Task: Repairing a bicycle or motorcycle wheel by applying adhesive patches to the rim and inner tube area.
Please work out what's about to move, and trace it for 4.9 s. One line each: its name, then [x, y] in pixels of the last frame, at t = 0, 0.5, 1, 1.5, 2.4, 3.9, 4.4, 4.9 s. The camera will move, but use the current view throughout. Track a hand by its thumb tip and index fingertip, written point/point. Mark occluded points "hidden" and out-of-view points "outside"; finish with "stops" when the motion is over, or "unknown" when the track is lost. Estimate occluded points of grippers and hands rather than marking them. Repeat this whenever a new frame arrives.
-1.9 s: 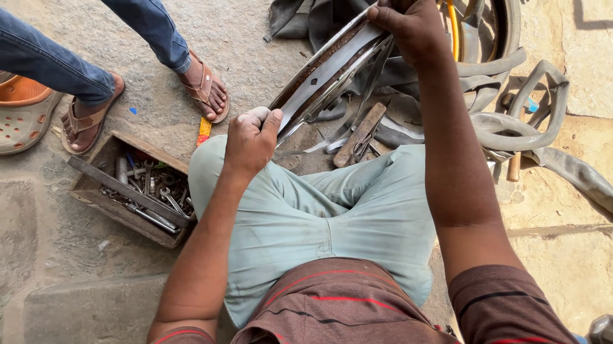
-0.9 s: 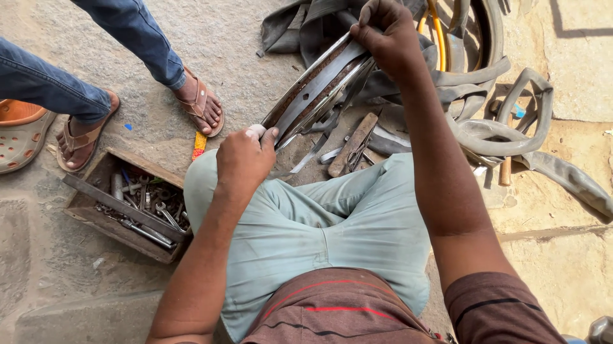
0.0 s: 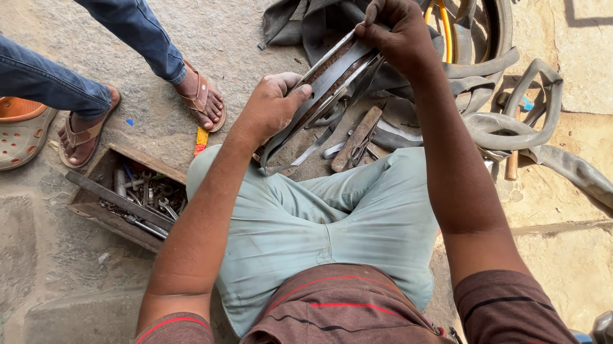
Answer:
spoked metal wheel rim: [321, 94] [324, 92] [328, 86] [320, 97] [312, 92] [243, 93] [248, 81] [247, 80]
grey rubber rim strip: [318, 88] [321, 86] [328, 78] [320, 87] [306, 73] [218, 38] [219, 23] [208, 21]
left hand: [310, 91]/[311, 92] [314, 95]/[316, 93] [305, 96]/[298, 86] [316, 89]/[315, 98] [255, 135]/[259, 141] [136, 178]/[158, 185] [133, 167]/[154, 171] [131, 167]/[153, 175]
right hand: [356, 27]/[366, 25] [356, 28]/[365, 25] [354, 30]/[364, 27] [352, 33]/[362, 31] outside [378, 71]/[400, 58] [360, 98]/[377, 84] [345, 89]/[359, 83]

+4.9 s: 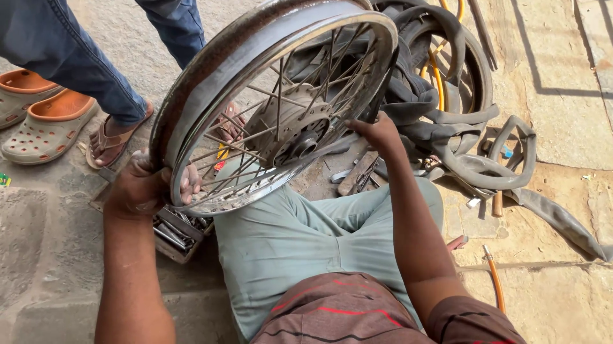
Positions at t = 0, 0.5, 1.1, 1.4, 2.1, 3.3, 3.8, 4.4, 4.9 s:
spoked metal wheel rim: [278, 107] [270, 100] [255, 105] [242, 106] [284, 86] [303, 85] [309, 92] [321, 101] [319, 98]
grey rubber rim strip: [244, 59] [217, 67] [184, 78] [168, 72] [272, 68] [302, 89] [308, 97] [332, 103] [331, 90]
left hand: [168, 172]/[182, 183] [166, 184]/[183, 172] [159, 187]/[161, 195] [149, 184]/[158, 191] [286, 59]/[290, 62] [301, 53]/[296, 70] [303, 65]/[294, 90] [312, 93]/[320, 118] [311, 101]/[327, 110]
right hand: [348, 125]/[359, 123] [347, 69]/[358, 65] [292, 149]/[297, 144] [269, 168]/[268, 161] [287, 169]/[292, 156] [313, 140]/[348, 83] [470, 73]/[485, 64] [347, 152]/[348, 144] [334, 123]/[336, 118]

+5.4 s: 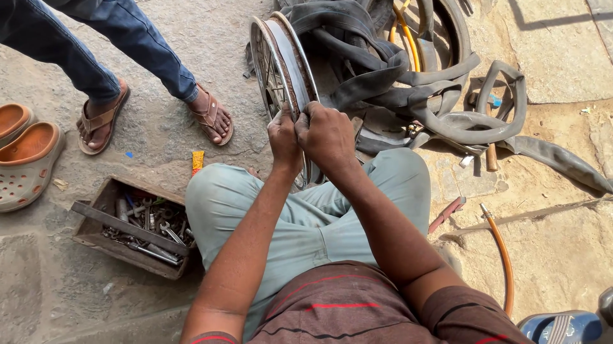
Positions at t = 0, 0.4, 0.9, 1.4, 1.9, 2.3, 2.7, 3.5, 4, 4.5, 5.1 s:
spoked metal wheel rim: [285, 96] [287, 93] [286, 92] [292, 108] [288, 111] [291, 112] [290, 113] [296, 114] [304, 109] [306, 110] [294, 109]
grey rubber rim strip: [295, 81] [301, 93] [296, 91] [299, 102] [300, 100] [305, 103] [309, 104] [296, 70] [299, 71] [320, 119] [302, 107]
left hand: [284, 104]/[302, 108] [284, 99]/[301, 108] [277, 92]/[296, 99] [280, 63]/[259, 52] [276, 79]/[275, 67] [284, 84]/[282, 73] [296, 91]/[280, 71] [321, 110]/[333, 114] [315, 116]/[327, 113] [311, 86]/[317, 84] [277, 61]/[249, 36]
right hand: [301, 115]/[308, 117] [340, 98]/[337, 95] [308, 165]/[311, 155] [308, 115]/[318, 126] [306, 127]/[311, 113] [316, 129]/[319, 129] [318, 137]/[323, 133] [330, 132]/[335, 129] [331, 135]/[335, 113] [348, 112]/[338, 112] [315, 148]/[317, 160]

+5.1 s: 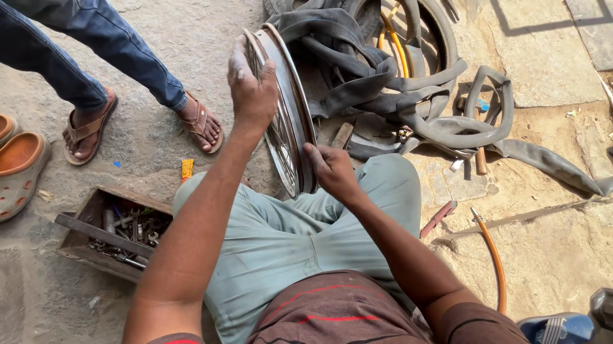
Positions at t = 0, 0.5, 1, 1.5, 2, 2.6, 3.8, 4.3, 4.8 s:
spoked metal wheel rim: [284, 110] [276, 92] [276, 96] [280, 99] [286, 98] [289, 105] [279, 100] [270, 93] [243, 64]
grey rubber rim strip: [292, 107] [283, 94] [289, 90] [295, 84] [300, 87] [301, 94] [286, 95] [277, 90] [236, 9]
left hand: [267, 61]/[236, 36] [259, 44]/[230, 21] [260, 49]/[237, 28] [270, 47]/[251, 31] [273, 51]/[257, 36] [277, 56]/[262, 42] [249, 45]/[236, 33] [264, 57]/[268, 55] outside/[226, 7]
right hand: [307, 148]/[310, 160] [296, 175]/[298, 172] [303, 128]/[307, 116] [307, 116]/[314, 116] [309, 150]/[311, 120] [314, 120]/[321, 116] [308, 167]/[309, 158] [284, 64]/[288, 53] [254, 41]/[238, 9]

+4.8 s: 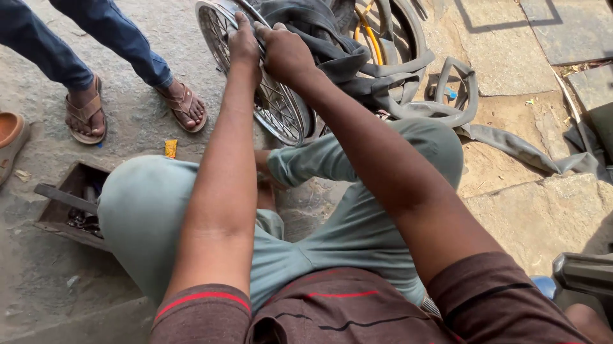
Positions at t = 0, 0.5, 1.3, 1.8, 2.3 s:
spoked metal wheel rim: [257, 75] [269, 73] [304, 24] [319, 61] [291, 125]
grey rubber rim strip: [251, 21] [280, 72] [311, 15] [302, 56] [270, 119]
left hand: [234, 8]/[236, 18] outside/[260, 1] [339, 44]/[321, 47] [317, 60]/[309, 75] [293, 146]/[279, 145]
right hand: [272, 53]/[255, 21] [261, 10]/[267, 24] [388, 220]/[387, 229] outside [502, 201]/[498, 213]

